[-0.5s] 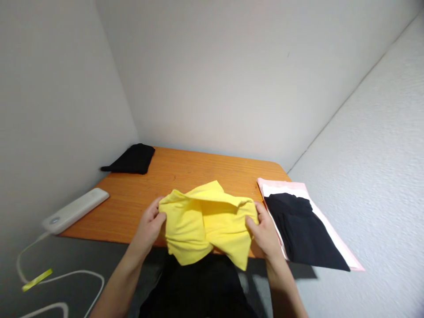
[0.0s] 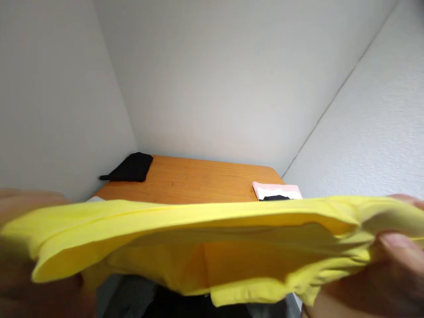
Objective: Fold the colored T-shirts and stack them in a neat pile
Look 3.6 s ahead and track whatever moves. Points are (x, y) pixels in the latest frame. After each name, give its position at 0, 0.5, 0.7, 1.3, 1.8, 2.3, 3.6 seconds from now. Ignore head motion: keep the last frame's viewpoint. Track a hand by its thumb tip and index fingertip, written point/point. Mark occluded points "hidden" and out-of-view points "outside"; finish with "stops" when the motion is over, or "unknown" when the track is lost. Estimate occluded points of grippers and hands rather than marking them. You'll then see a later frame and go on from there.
yellow T-shirt: (207, 215) (207, 205) (208, 212) (209, 213) (205, 212) stops

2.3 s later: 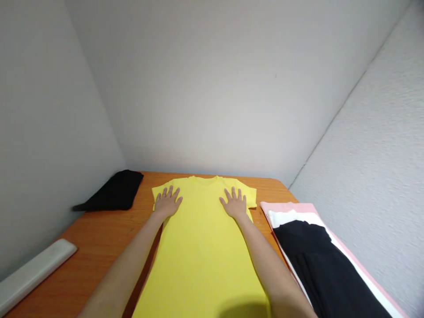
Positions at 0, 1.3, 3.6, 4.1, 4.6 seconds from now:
yellow T-shirt: (204, 243) (204, 243) (213, 245) (186, 259) (189, 254)
left hand: (182, 198)/(178, 189) (184, 256)/(177, 235) unknown
right hand: (221, 198)/(227, 190) (272, 305)/(267, 278) (236, 177)/(239, 176) (189, 167)/(193, 165) (175, 183)/(179, 181)

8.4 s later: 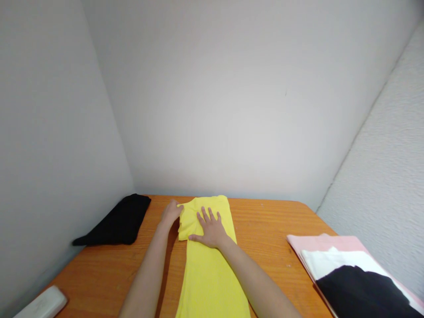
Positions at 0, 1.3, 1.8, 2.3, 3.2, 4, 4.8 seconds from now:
yellow T-shirt: (209, 261) outside outside outside outside outside outside
left hand: (183, 205)/(180, 205) (215, 226)/(212, 214) (214, 223)/(214, 214) (182, 273)/(186, 263) outside outside outside
right hand: (190, 237)/(197, 213) outside/(181, 309) outside outside/(240, 289) outside/(228, 317) outside outside

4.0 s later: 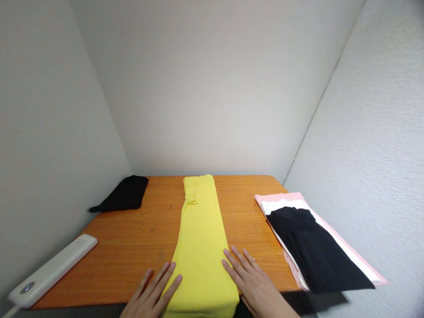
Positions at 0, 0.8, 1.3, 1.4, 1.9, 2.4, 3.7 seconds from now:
yellow T-shirt: (202, 240) (201, 265) (204, 273) (205, 268) (204, 251) (204, 251) (260, 239)
left hand: (155, 303)/(180, 282) outside (164, 261)/(168, 257) (172, 236)/(175, 234) (196, 229)/(194, 214) (200, 235)/(195, 215) (235, 193)/(218, 186)
right hand: (246, 289)/(222, 264) outside/(225, 317) (247, 275)/(246, 291) (240, 236)/(241, 254) (212, 227)/(221, 213) (200, 242)/(208, 222) (323, 268)/(327, 266)

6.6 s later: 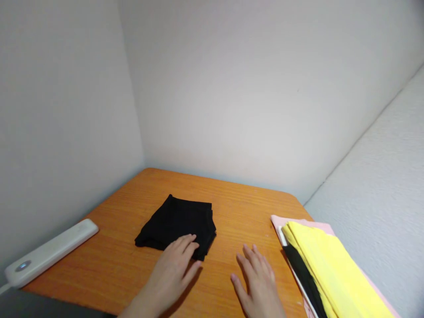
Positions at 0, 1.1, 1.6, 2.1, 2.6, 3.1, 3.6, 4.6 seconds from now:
black T-shirt with white logo: (180, 224) (205, 271) outside hidden (194, 251) (199, 234) stops
left hand: (198, 260)/(202, 247) (194, 286)/(192, 286) outside (48, 162)/(51, 137) (187, 186)/(187, 181) (191, 191)/(189, 184) (192, 195)/(189, 188) (175, 206)/(175, 195)
right hand: (236, 276)/(236, 257) (240, 297)/(231, 288) outside unknown

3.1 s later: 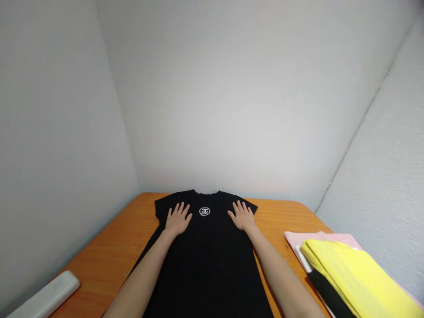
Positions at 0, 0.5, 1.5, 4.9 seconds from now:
black T-shirt with white logo: (204, 254) (204, 254) (204, 254) (191, 296)
left hand: (191, 214)/(189, 206) (192, 220)/(188, 210) (174, 236)/(174, 222) unknown
right hand: (229, 211)/(234, 203) (231, 215)/(235, 206) (234, 271)/(240, 245) (184, 214)/(190, 216)

